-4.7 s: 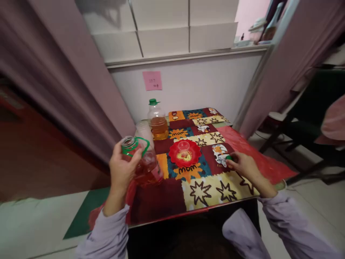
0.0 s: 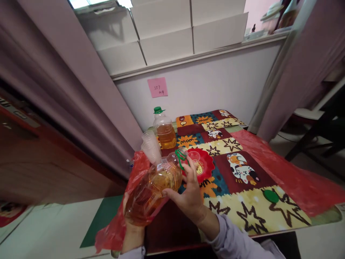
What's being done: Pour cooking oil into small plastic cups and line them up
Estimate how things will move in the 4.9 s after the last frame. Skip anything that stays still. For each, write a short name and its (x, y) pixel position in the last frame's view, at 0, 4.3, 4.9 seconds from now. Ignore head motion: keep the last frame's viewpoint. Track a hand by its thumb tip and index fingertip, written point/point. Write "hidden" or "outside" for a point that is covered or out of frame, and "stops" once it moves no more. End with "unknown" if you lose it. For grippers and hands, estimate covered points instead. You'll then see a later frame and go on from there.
left hand: (128, 190)/(143, 183) (132, 188)/(135, 182) (132, 187)/(137, 182)
right hand: (164, 189)/(180, 165) (175, 179)/(187, 161) (175, 179)/(187, 161)

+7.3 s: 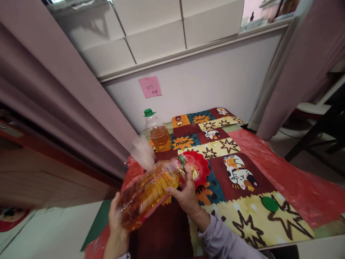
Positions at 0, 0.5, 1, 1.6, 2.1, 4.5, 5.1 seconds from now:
large open cooking oil bottle with green handle: (150, 194) (150, 194) (150, 194) (150, 194) (150, 194) (150, 192) (142, 201)
right hand: (167, 188)/(180, 167) (167, 189)/(180, 167) (166, 189)/(180, 166) (167, 189)/(181, 167) (167, 188)/(181, 167) (160, 196)/(170, 170) (152, 207)/(160, 184)

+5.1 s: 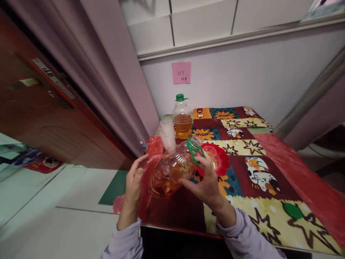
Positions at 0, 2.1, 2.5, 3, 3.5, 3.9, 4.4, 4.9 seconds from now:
large open cooking oil bottle with green handle: (174, 170) hidden hidden hidden hidden (164, 166) (162, 168) (159, 171)
small clear plastic cup: (210, 155) (253, 124) (259, 125) (256, 125) stops
small clear plastic cup: hidden hidden hidden hidden hidden hidden (164, 126) (188, 121)
right hand: (181, 177)/(192, 159) (246, 128)/(254, 121) (255, 126)/(265, 121) (251, 126)/(261, 120) (251, 118)/(267, 108) (194, 130)/(191, 131) (167, 137)/(167, 141) (192, 129)/(193, 130)

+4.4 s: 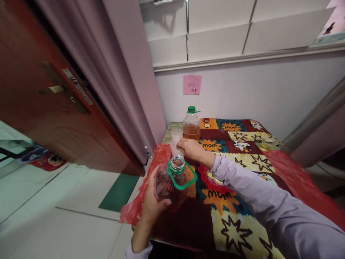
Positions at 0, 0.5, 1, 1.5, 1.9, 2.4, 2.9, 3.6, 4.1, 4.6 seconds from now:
large open cooking oil bottle with green handle: (176, 180) (173, 183) (174, 182) (185, 181) (194, 185) (188, 188) (184, 188) (177, 184) stops
small clear plastic cup: (177, 137) (204, 136) (219, 168) stops
right hand: (178, 148)/(178, 151) (207, 144)/(207, 144) (220, 171)/(219, 173) (227, 177)/(222, 160) (217, 185)/(218, 163) (196, 202)/(214, 184) (194, 203)/(215, 181) (192, 197)/(207, 178) (192, 191)/(206, 176) (194, 187)/(207, 173)

